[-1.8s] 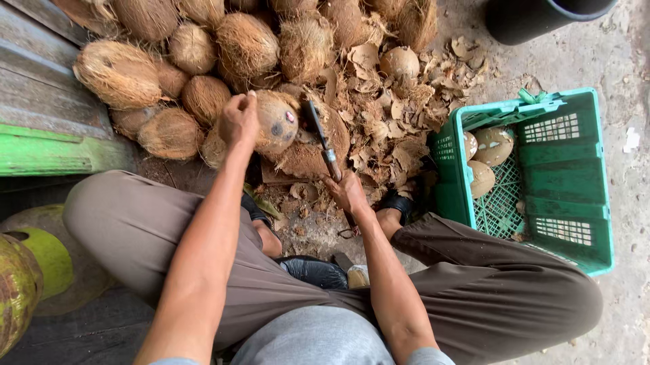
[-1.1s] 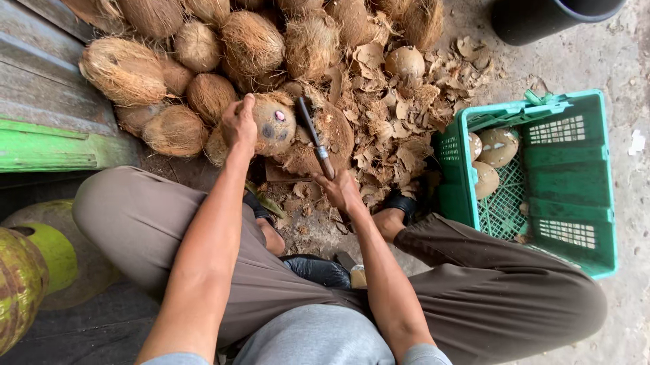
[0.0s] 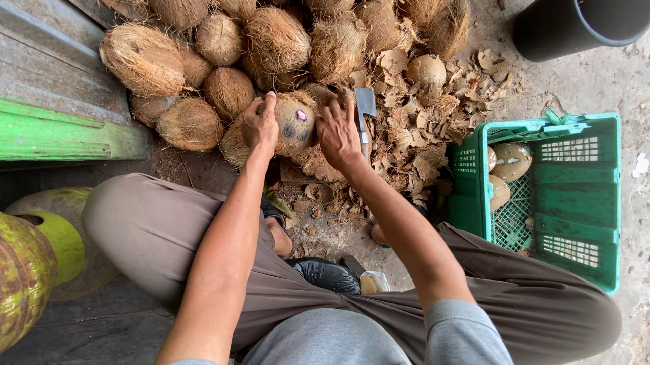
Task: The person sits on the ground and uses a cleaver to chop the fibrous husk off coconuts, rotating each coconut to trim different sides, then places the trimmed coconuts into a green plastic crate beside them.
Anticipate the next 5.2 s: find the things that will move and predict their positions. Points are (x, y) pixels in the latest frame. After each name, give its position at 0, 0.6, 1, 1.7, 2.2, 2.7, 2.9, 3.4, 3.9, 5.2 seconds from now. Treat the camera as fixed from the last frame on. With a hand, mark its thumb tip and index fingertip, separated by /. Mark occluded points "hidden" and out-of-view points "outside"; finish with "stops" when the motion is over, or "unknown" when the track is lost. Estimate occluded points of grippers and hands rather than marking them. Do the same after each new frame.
cleaver with wooden handle: (364, 137) (364, 137) (364, 137) (364, 137) (364, 137) (364, 137) (364, 137) (372, 129) (357, 170) (370, 174)
brown fibrous coconut: (287, 125) (298, 120) (294, 116) (289, 111) (285, 104) (288, 110) (290, 108) (302, 122) (305, 125) (311, 129)
tuft of coconut husk fibre: hidden hidden (299, 157) (307, 162) (320, 219) hidden hidden hidden hidden hidden
left hand: (268, 92)/(265, 102) (325, 122)/(300, 88) (315, 108)/(293, 88) (317, 115)/(296, 78) (307, 95)/(277, 73) (307, 141)/(289, 72) (312, 123)/(281, 73) (313, 103)/(279, 96) (308, 92)/(285, 91) (309, 94)/(291, 99)
right hand: (330, 132)/(323, 124) (316, 144)/(328, 148) (313, 153)/(318, 162) (326, 174)/(321, 171) (351, 229)/(352, 213) (569, 53)/(554, 34) (373, 153)/(396, 137) (356, 161)/(368, 143) (346, 191)/(353, 185) (346, 180)/(347, 188)

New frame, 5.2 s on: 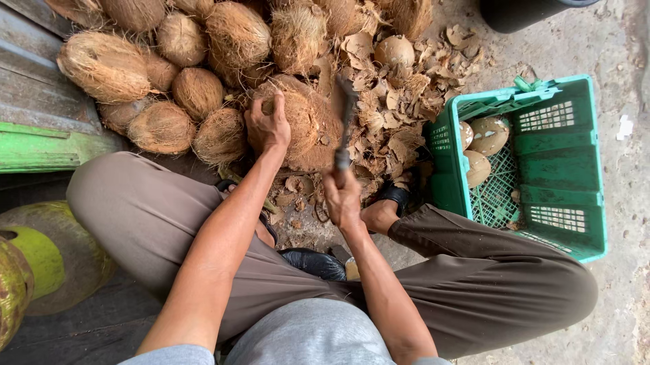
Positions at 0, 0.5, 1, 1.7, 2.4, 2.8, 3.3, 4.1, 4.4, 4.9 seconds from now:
cleaver with wooden handle: (341, 159) (327, 155) (343, 151) (345, 146) (381, 145) (350, 152) (345, 155) (327, 154) (326, 154) (328, 159)
left hand: (278, 87)/(263, 94) (279, 89)/(269, 96) (280, 90)/(270, 98) (283, 91)/(270, 102) (282, 93)/(267, 100) (282, 92)/(271, 103) (285, 97)/(273, 106) (291, 99)/(275, 104) (285, 98)/(272, 105) (283, 94)/(271, 104)
right hand: (324, 170)/(326, 178) (316, 170)/(325, 186) (325, 166)/(332, 181) (331, 160)/(335, 161) (346, 160)/(344, 173) (327, 166)/(331, 181) (323, 166)/(323, 181) (313, 170)/(322, 180) (313, 167)/(326, 178) (315, 174)/(321, 187)

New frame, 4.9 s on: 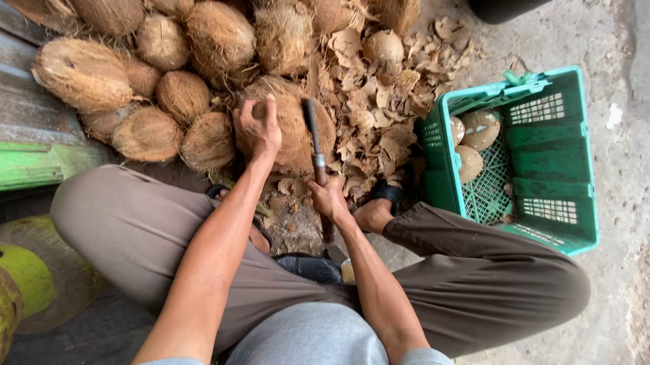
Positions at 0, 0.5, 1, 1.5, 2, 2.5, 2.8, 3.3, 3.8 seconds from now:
cleaver with wooden handle: (319, 161) (318, 160) (334, 153) (309, 154) (330, 148) (338, 151) (317, 150) (348, 143) (331, 146)
left hand: (271, 97)/(259, 107) (251, 86)/(253, 99) (261, 89)/(260, 95) (266, 90)/(257, 94) (271, 89)/(269, 92) (275, 90)/(271, 96) (273, 90)/(272, 96) (276, 92)/(274, 101) (273, 90)/(265, 96)
right hand: (307, 176)/(314, 190) (306, 176)/(319, 184) (315, 165)/(315, 168) (305, 166)/(311, 180) (314, 165)/(319, 181) (314, 167)/(320, 182) (301, 169)/(310, 185) (322, 162)/(325, 182) (322, 164)/(327, 167)

